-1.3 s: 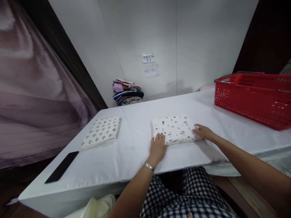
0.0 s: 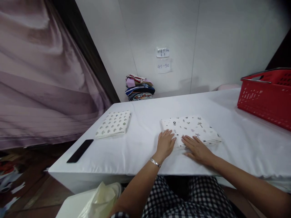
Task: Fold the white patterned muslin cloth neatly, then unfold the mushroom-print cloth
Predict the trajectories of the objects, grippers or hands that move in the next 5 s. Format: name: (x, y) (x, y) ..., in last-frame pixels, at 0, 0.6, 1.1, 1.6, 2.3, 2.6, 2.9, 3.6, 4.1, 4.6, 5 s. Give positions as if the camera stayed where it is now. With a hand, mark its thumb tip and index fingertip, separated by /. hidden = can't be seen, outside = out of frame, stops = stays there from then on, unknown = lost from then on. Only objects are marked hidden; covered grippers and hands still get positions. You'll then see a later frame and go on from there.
white patterned muslin cloth: (187, 130) (184, 131) (186, 131) (186, 131) (180, 125) (181, 123) (183, 123) (185, 127) stops
left hand: (175, 140)/(176, 136) (174, 140)/(172, 132) (173, 139)/(171, 132) (169, 135)/(162, 131) (170, 132)/(160, 130) (170, 134)/(161, 133) (173, 135)/(167, 134) (160, 129)/(158, 123) (158, 130)/(160, 125) (156, 129)/(159, 126) (159, 129)/(163, 125)
right hand: (185, 154)/(180, 140) (183, 126)/(183, 120) (202, 126)/(203, 121) (204, 129)/(207, 125) (197, 120)/(198, 117) (187, 128)/(183, 121) (180, 143)/(172, 134) (186, 147)/(178, 141) (187, 149)/(178, 143) stops

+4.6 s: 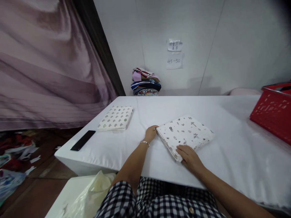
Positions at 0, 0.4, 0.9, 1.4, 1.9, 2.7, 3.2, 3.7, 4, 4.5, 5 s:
left hand: (156, 130)/(160, 128) (159, 132)/(163, 127) (179, 159)/(182, 151) (179, 162)/(183, 154) unknown
right hand: (184, 156)/(175, 151) (183, 156)/(174, 151) (190, 160)/(182, 150) (217, 135)/(212, 132) (214, 136)/(209, 131) (211, 134)/(213, 133) (212, 135)/(215, 135) (212, 135)/(212, 134) (211, 136)/(207, 129) (196, 145)/(193, 134) (190, 153)/(186, 141)

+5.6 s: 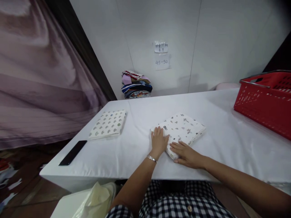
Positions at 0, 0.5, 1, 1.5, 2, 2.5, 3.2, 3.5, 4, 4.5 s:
white patterned muslin cloth: (179, 132) (176, 134) (176, 134) (177, 130) (177, 126) (174, 138) stops
left hand: (167, 136)/(163, 129) (167, 138)/(164, 131) (158, 132)/(150, 127) (159, 128)/(158, 126) (155, 146)/(162, 144) (154, 143)/(156, 141) (153, 129)/(151, 129) (150, 128)/(149, 129) (151, 126)/(149, 127) (152, 126)/(149, 127)
right hand: (175, 162)/(169, 149) (184, 123)/(184, 117) (181, 118)/(185, 114) (187, 114)/(184, 112) (198, 120)/(195, 116) (190, 137)/(185, 131) (182, 145)/(178, 139) (181, 145)/(178, 139) (182, 118)/(183, 118) (183, 117)/(184, 118)

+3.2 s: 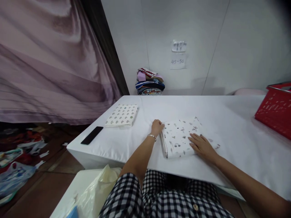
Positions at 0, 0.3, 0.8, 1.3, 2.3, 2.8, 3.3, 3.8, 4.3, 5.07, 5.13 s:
white patterned muslin cloth: (185, 137) (184, 136) (184, 137) (183, 137) (185, 135) (184, 135) (184, 135) (184, 135) (179, 135) (181, 136) (182, 136)
left hand: (163, 125)/(161, 125) (160, 124)/(158, 125) (161, 122)/(159, 123) (162, 122)/(159, 123) (170, 148)/(165, 147) (170, 155)/(166, 153) (169, 154)/(166, 155) (164, 148)/(165, 151) (171, 142)/(170, 138) (169, 129)/(167, 124) (169, 129)/(167, 124)
right hand: (190, 145)/(187, 138) (190, 144)/(187, 138) (193, 119)/(195, 119) (194, 118)/(196, 119) (170, 136)/(168, 129) (166, 134)/(166, 128) (162, 124)/(161, 122) (162, 122)/(162, 123) (168, 127)/(166, 122) (188, 127)/(188, 121) (189, 128)/(189, 123)

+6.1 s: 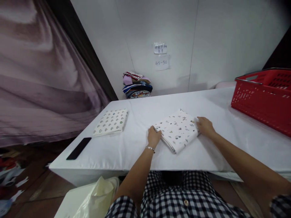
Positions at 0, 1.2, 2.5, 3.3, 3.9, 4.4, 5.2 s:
right hand: (197, 121)/(196, 117) (173, 148)/(175, 148) (172, 150)/(170, 146) (171, 151)/(169, 148) (186, 146)/(184, 143) (184, 144)/(181, 142) (180, 143)/(178, 140)

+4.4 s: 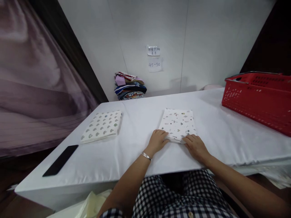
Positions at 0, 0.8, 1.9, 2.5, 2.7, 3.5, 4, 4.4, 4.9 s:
left hand: (168, 140)/(168, 136) (167, 141)/(167, 136) (171, 137)/(171, 137) (170, 136)/(170, 140) (170, 136)/(170, 140) (169, 138)/(169, 138) (165, 138)/(166, 137) (166, 138)/(166, 136) (160, 139)/(162, 137)
right hand: (187, 143)/(183, 141) (182, 142)/(180, 139) (180, 139)/(178, 139) (181, 137)/(181, 141) (181, 139)/(180, 140) (180, 141)/(178, 139) (181, 140)/(178, 138) (181, 140)/(177, 137) (180, 140)/(178, 140)

